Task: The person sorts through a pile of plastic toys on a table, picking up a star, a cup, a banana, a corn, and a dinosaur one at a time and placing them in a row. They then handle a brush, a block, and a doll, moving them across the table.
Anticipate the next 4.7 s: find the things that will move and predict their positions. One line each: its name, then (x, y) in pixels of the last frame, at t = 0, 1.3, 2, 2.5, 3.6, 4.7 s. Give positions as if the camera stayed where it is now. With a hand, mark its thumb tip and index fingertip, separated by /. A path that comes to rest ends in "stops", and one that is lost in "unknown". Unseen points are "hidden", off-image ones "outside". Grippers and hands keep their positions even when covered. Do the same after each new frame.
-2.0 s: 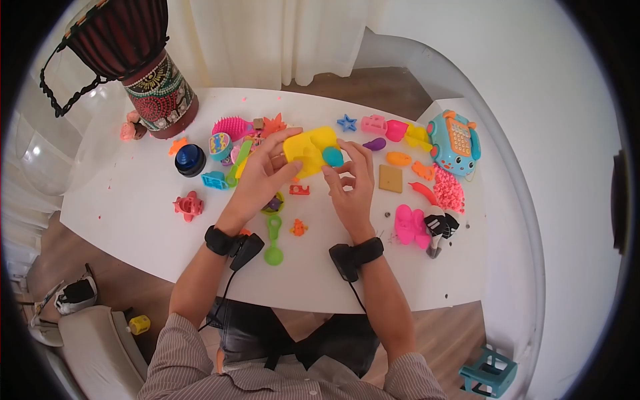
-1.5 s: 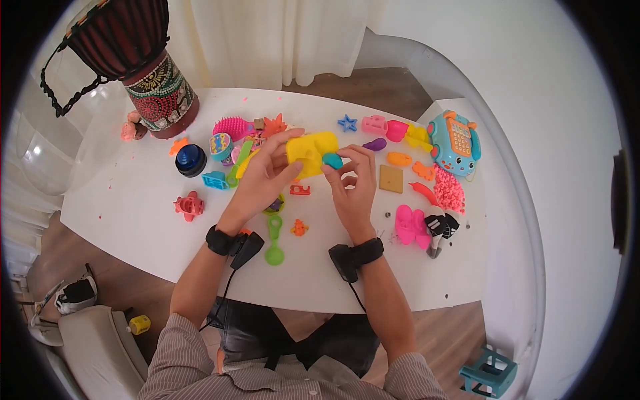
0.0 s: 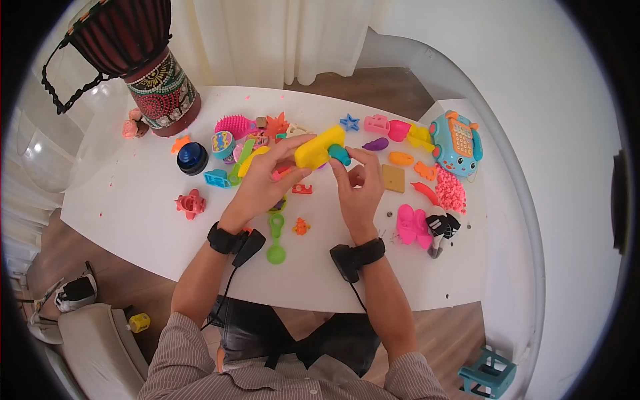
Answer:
left hand: (305, 173)/(311, 135) (306, 171)/(307, 136) (308, 178)/(307, 148) (305, 170)/(302, 144) (302, 164)/(298, 128) (305, 169)/(306, 133)
right hand: (332, 163)/(347, 148) (333, 163)/(346, 146) (335, 164)/(351, 147) (333, 171)/(352, 156) (336, 167)/(354, 151) (326, 166)/(339, 137)

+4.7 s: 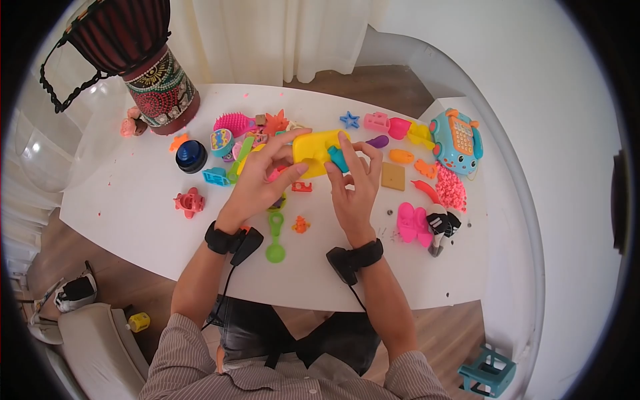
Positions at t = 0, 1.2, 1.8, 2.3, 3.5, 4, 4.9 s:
yellow plastic mold: (319, 152) (325, 149) (320, 142) (313, 135) (321, 144) (330, 155) (321, 139)
small teal toy figure: (338, 159) (346, 165) (347, 155) (346, 150) (341, 156) (353, 158) (329, 163)
left hand: (305, 167)/(306, 130) (303, 169)/(304, 144) (304, 164)/(301, 141) (299, 158)/(295, 139) (304, 168)/(303, 152) (302, 173)/(305, 160) (304, 170)/(300, 153)
right hand: (326, 163)/(339, 134) (328, 165)/(354, 158) (334, 160)/(349, 147) (335, 158)/(348, 143) (329, 162)/(348, 159) (338, 161)/(348, 156) (318, 173)/(336, 159)

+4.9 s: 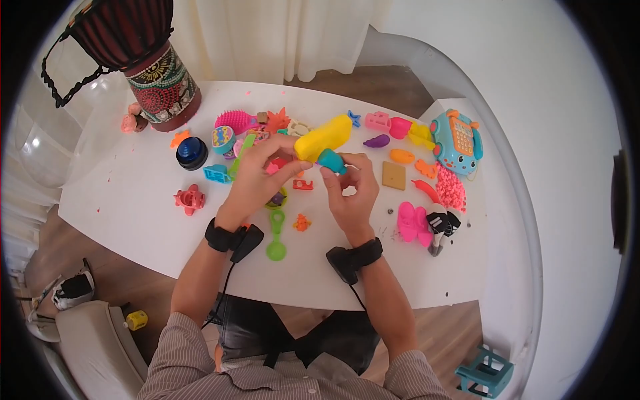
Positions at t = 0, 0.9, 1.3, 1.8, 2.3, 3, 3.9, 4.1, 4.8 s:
right hand: (320, 171)/(338, 158) (319, 171)/(333, 159) (314, 172)/(332, 160) (318, 173)/(332, 157) (317, 174)/(333, 159) (315, 173)/(332, 158) (328, 163)/(345, 161) stops

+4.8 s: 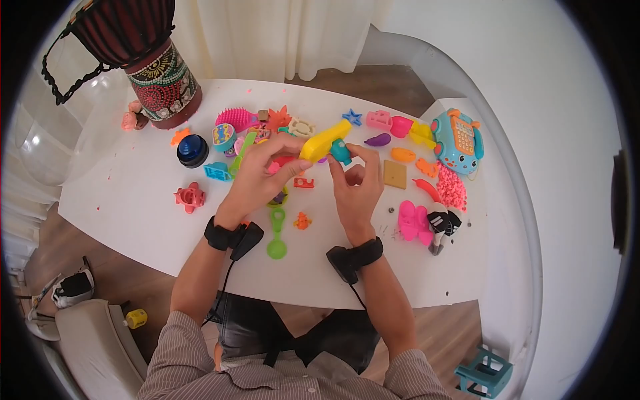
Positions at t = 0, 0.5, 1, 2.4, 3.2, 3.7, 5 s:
yellow plastic mold: (325, 141) (319, 141) (313, 136) (321, 137) (322, 140) (319, 139) (329, 200)
small teal toy figure: (340, 152) (339, 147) (334, 144) (340, 144) (339, 149) (338, 149) (372, 162)
left hand: (307, 165)/(308, 145) (307, 162)/(305, 147) (304, 153)/(299, 140) (306, 161)/(305, 145) (305, 164)/(306, 148) (302, 156)/(299, 133) (317, 210)/(325, 185)
right hand: (330, 158)/(347, 147) (340, 155)/(346, 136) (346, 157)/(345, 141) (340, 156)/(351, 144) (345, 154)/(351, 166) (342, 154)/(349, 157) (379, 156)/(386, 168)

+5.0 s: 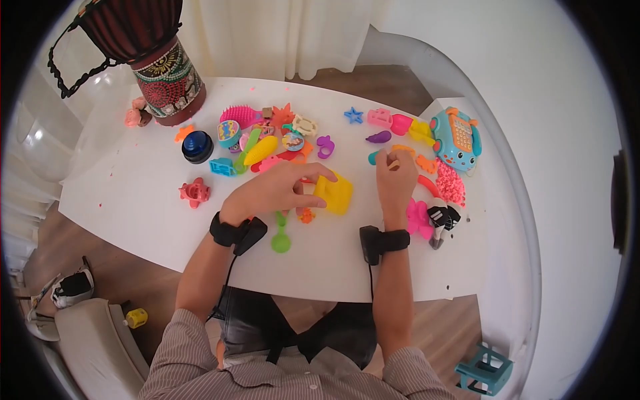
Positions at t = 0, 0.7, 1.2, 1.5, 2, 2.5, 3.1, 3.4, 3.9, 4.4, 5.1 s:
yellow plastic mold: (334, 193) (334, 198) (335, 197) (334, 196) (333, 195) (328, 182) (327, 185) (299, 169) (212, 125) (210, 117) (196, 114)
small teal toy figure: (374, 158) (391, 149) (408, 145) (389, 144) (345, 139) (332, 126) (324, 142) (324, 143) (318, 173) (320, 188) (320, 188)
left hand: (322, 203)/(330, 179) (323, 211)/(328, 185) (323, 210)/(327, 185) (321, 209)/(327, 183) (318, 205)/(324, 181) (314, 204)/(317, 177) (309, 200)/(316, 178) (298, 165)/(298, 155) (200, 113)/(198, 103) (200, 113)/(194, 102) (193, 128)/(187, 106)
right hand: (381, 152)/(388, 163) (386, 150)/(399, 150) (403, 146)/(418, 146) (387, 148)/(401, 143) (344, 147)/(353, 135) (331, 131)/(337, 118) (322, 149)/(333, 132) (322, 147)/(330, 131) (306, 176)/(315, 169) (313, 162)/(319, 162) (327, 149)/(328, 151)

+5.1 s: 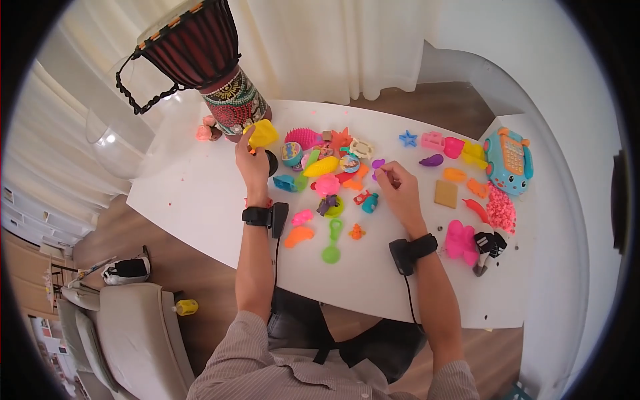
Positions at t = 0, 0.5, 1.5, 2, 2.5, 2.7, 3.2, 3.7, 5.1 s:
flat orange plastic mold: (355, 180) (355, 180) (355, 180) (356, 183) (363, 176) (359, 180) (364, 189) (382, 175) (428, 193)
left hand: (259, 147)/(253, 127) (257, 145)/(253, 133) (314, 175)/(312, 157) (308, 168)/(306, 155) (334, 181)/(343, 153) (348, 196)/(357, 168) (356, 196)/(368, 177) (375, 179)/(383, 166) (430, 179)/(435, 167)
right hand: (378, 172)/(379, 174) (376, 172)/(379, 176) (380, 167)/(382, 167) (358, 188)/(364, 183) (367, 182)/(372, 178) (370, 187)/(372, 181) (378, 184)/(381, 182) (402, 167)/(397, 175) (385, 238)/(384, 239)

